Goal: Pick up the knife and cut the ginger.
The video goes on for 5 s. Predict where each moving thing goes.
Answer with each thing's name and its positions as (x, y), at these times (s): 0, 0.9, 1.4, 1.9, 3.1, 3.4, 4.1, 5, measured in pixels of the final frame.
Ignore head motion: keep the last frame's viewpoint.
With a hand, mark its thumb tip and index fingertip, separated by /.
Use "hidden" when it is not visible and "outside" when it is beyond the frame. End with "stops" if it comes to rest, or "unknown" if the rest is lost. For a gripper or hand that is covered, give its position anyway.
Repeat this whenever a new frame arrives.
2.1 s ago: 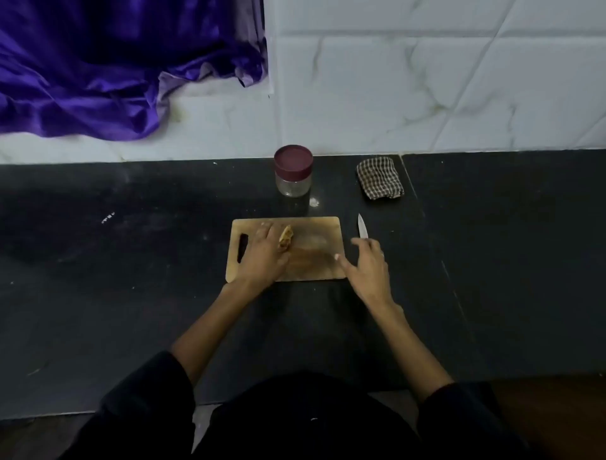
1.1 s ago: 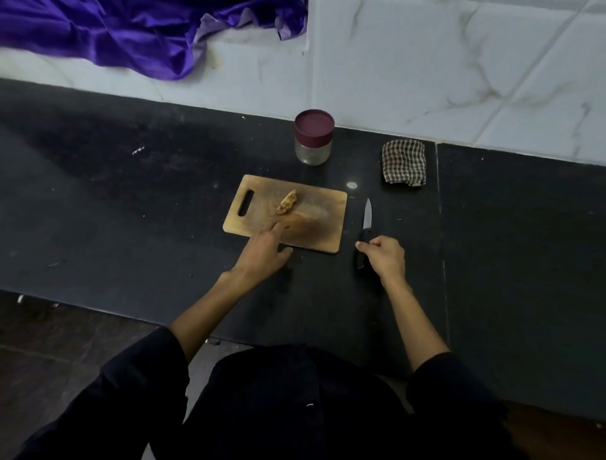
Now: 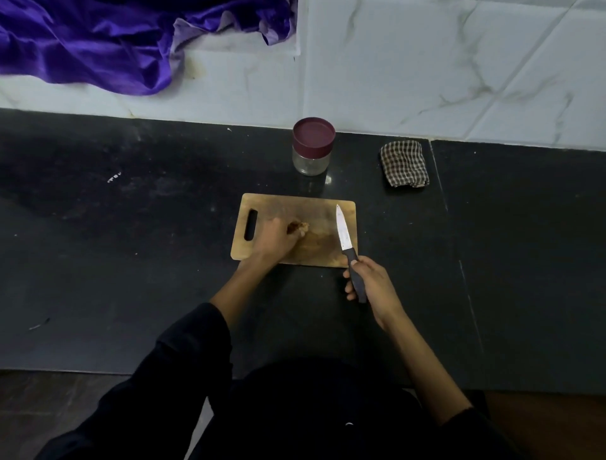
small black-handled knife: (348, 250) (327, 240) (318, 238) (316, 237) (326, 241) (336, 246) (339, 261) (326, 244)
right hand: (352, 261)/(341, 262) (325, 246)/(325, 249) (315, 243)/(317, 246) (312, 245)/(315, 247) (323, 247)/(326, 251) (331, 251)/(333, 257) (336, 260)/(340, 276) (320, 251)/(325, 257)

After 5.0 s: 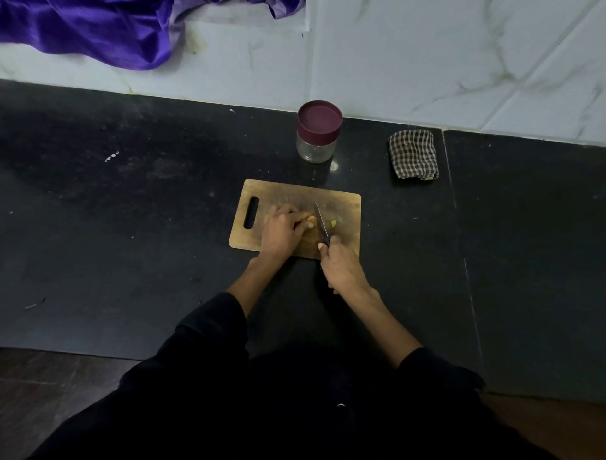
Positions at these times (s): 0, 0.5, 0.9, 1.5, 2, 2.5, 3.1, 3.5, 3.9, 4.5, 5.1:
small black-handled knife: (327, 236) (323, 229) (323, 242) (337, 249) (333, 254) (329, 243) (325, 241) (322, 235) (319, 226) (332, 246) (324, 240)
right hand: (320, 243)/(324, 249) (318, 234)/(322, 236) (318, 248)/(323, 251) (330, 253)/(332, 259) (330, 256)/(332, 271) (323, 247)/(325, 253) (319, 243)/(323, 252) (317, 241)/(320, 245) (314, 231)/(318, 232) (326, 250)/(329, 257) (318, 243)/(320, 252)

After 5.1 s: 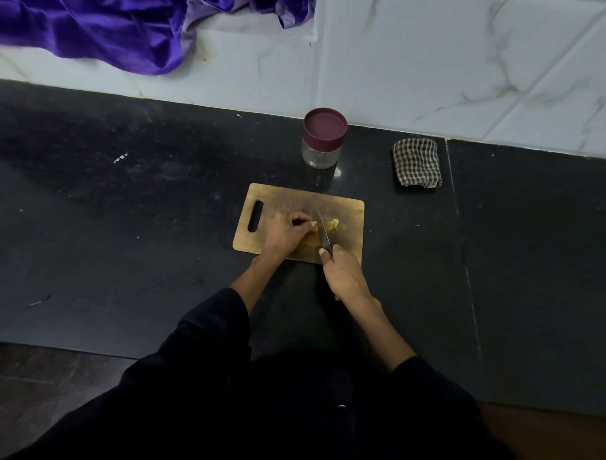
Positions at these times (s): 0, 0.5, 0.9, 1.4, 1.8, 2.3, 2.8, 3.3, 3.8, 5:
small black-handled knife: (327, 245) (325, 241) (325, 238) (324, 236) (322, 233) (320, 230) (325, 249) (325, 241) (321, 233) (323, 244)
right hand: (320, 248)/(322, 256) (320, 244)/(322, 252) (320, 242)/(321, 249) (318, 239)/(321, 248) (318, 237)/(320, 242) (317, 236)/(322, 238) (321, 257)/(325, 261) (318, 244)/(322, 252) (317, 238)/(321, 242) (318, 251)/(322, 255)

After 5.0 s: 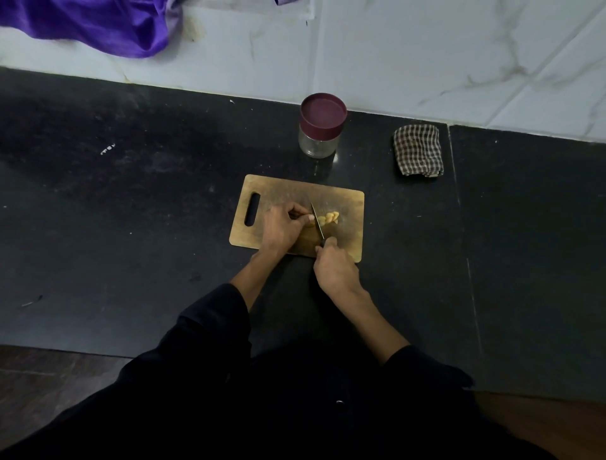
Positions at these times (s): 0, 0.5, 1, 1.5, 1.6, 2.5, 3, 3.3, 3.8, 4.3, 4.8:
small black-handled knife: (322, 237) (329, 251) (327, 242) (320, 233) (321, 233) (321, 229) (317, 223) (319, 231) (327, 254) (332, 253) (324, 241)
right hand: (318, 245)/(322, 249) (326, 258)/(329, 264) (323, 245)/(324, 251) (316, 238)/(319, 244) (316, 237)/(320, 243) (316, 234)/(318, 239) (312, 229)/(316, 230) (314, 237)/(318, 237) (320, 260)/(325, 263) (325, 255)/(327, 261) (318, 244)/(320, 252)

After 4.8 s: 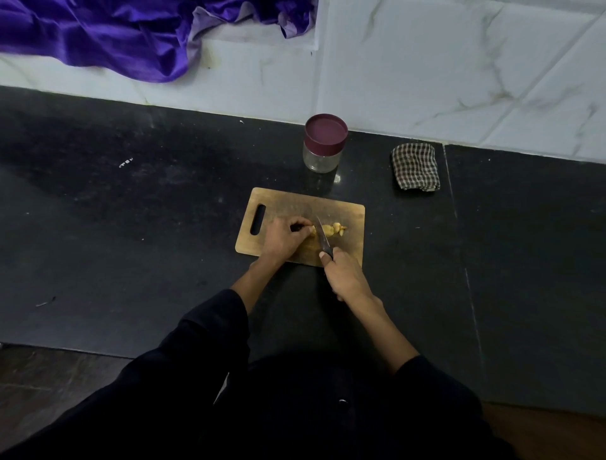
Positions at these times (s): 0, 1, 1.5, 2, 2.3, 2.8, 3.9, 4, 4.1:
small black-handled knife: (327, 248) (324, 240) (322, 238) (318, 234) (317, 233) (330, 257) (321, 242) stops
right hand: (321, 251)/(323, 259) (318, 243)/(320, 252) (317, 241)/(320, 249) (316, 237)/(319, 238) (317, 241)/(319, 240) (326, 262)/(330, 266) (317, 245)/(319, 251) stops

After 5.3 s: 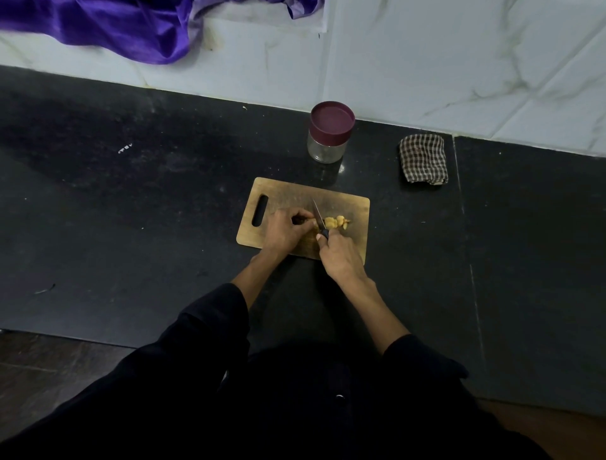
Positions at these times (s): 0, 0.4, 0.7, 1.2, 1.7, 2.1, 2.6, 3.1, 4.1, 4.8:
small black-handled knife: (324, 230) (322, 228) (320, 226) (325, 247) (336, 250) (328, 252) (327, 238) (325, 234) (319, 228) (330, 252)
right hand: (319, 234)/(322, 238) (317, 232)/(322, 234) (316, 230)/(321, 232) (322, 253)/(326, 255) (328, 252)/(330, 260) (324, 253)/(323, 264) (320, 239)/(321, 249) (319, 236)/(321, 245) (315, 234)/(320, 237) (326, 254)/(329, 263)

